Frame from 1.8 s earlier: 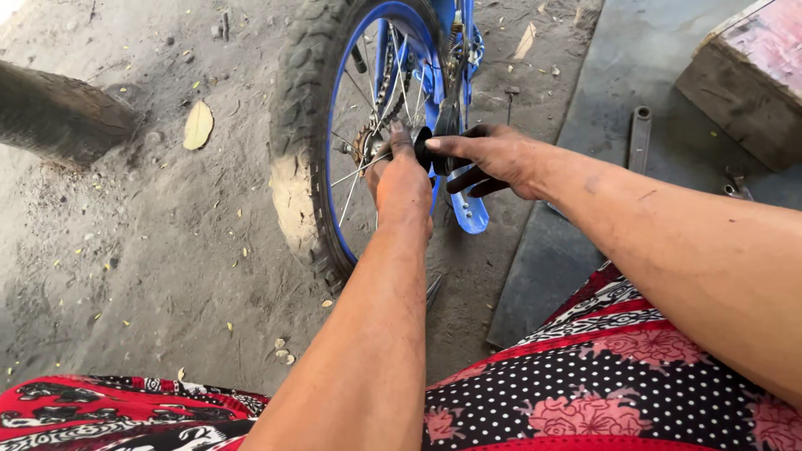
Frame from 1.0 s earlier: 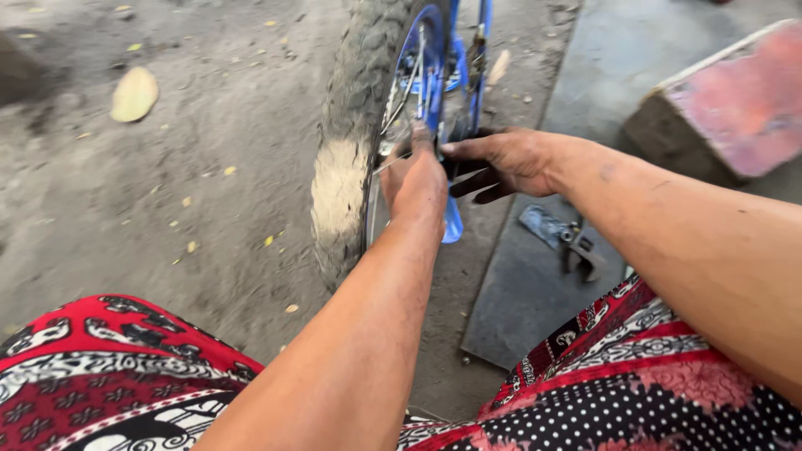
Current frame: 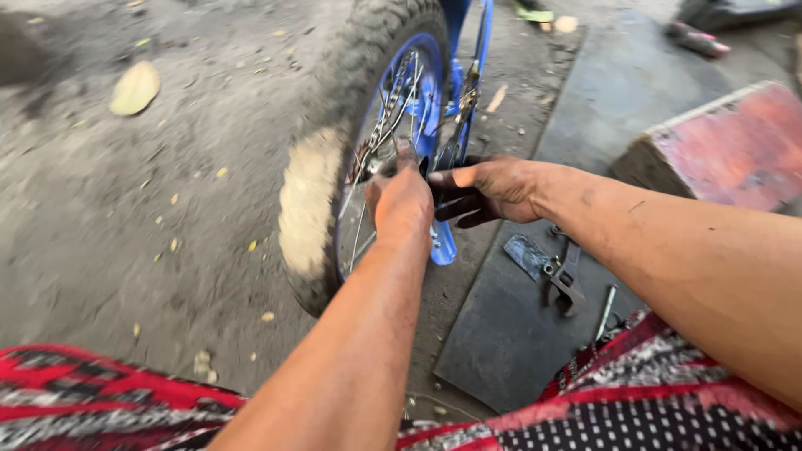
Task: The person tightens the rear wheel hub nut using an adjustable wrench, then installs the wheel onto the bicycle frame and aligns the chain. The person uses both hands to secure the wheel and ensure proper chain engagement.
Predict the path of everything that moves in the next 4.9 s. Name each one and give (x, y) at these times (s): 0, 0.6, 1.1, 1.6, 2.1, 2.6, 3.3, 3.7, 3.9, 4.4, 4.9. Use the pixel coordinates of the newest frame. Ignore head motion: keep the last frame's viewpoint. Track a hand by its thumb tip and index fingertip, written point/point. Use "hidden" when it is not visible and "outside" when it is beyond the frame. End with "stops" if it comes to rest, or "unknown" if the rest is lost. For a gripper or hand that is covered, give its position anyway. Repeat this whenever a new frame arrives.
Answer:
bicycle wheel with blue rim: (373, 157) (349, 163) (355, 167) (354, 167) (355, 164) (354, 164) (358, 162) (360, 159) (357, 158) (363, 160) (360, 169)
left hand: (403, 140)/(392, 175) (384, 142)/(380, 179) (399, 151)/(386, 175) (398, 149)/(395, 180) (394, 147)/(391, 167) (394, 145)/(392, 163) (396, 142)/(391, 170) (403, 142)/(402, 163) (398, 140)/(400, 160) (410, 140)/(410, 172) (432, 145)/(384, 167)
right hand: (436, 176)/(427, 190) (431, 185)/(430, 192) (436, 182)/(428, 187) (437, 190)/(427, 193) (436, 196)/(424, 196) (436, 180)/(431, 193) stops

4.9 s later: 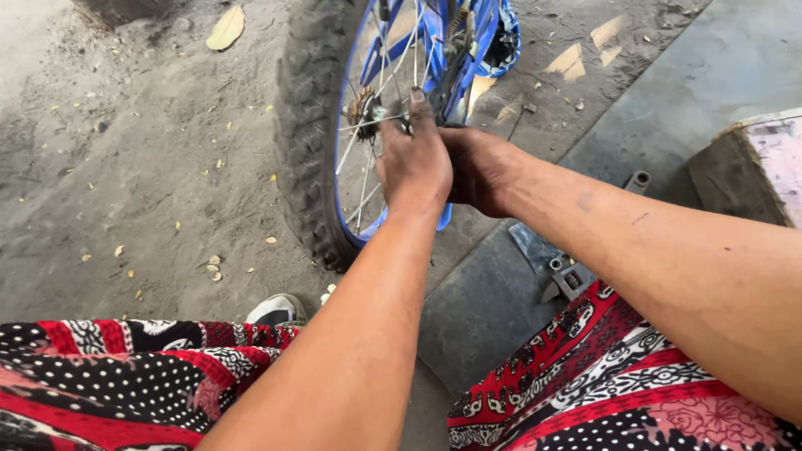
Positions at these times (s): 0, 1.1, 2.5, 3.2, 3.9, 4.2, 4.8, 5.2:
bicycle wheel with blue rim: (370, 115) (383, 97) (401, 45) stops
rusty bicycle chain: hidden hidden hidden hidden hidden hidden (465, 31) (456, 50)
left hand: (417, 94)/(385, 115) (389, 76)/(400, 91) outside outside outside outside (438, 65)/(450, 77) (450, 74)/(468, 76)
right hand: (432, 132)/(410, 147) (489, 101)/(442, 144) outside outside outside (379, 7)/outside (418, 55)/(412, 57) (414, 57)/(413, 64)

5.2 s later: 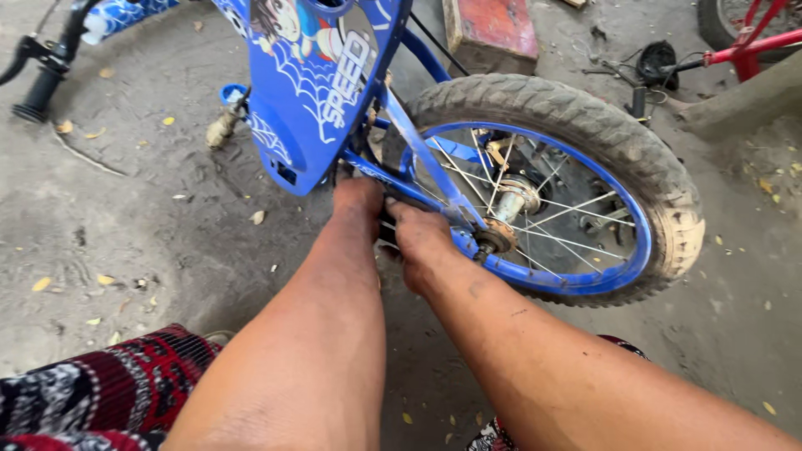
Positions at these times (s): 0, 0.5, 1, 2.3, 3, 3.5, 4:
bicycle wheel with blue rim: (526, 194) (526, 194) (526, 194) (471, 186) (461, 190) (456, 189) (465, 193)
rusty bicycle chain: (373, 157) (388, 163) (403, 171) (367, 173) (371, 181) (364, 173) (374, 169)
left hand: (375, 179)/(370, 165) (404, 207)/(408, 200) (421, 217)/(426, 202) (434, 253)/(428, 234) (395, 229)/(380, 220) (361, 215)/(338, 200) (405, 233)/(397, 236)
right hand: (389, 201)/(384, 208) (402, 210)/(401, 209) (443, 222)/(444, 217) (443, 217)/(437, 204) (432, 250)/(424, 254) (429, 246)/(425, 248) (434, 248)/(436, 243)

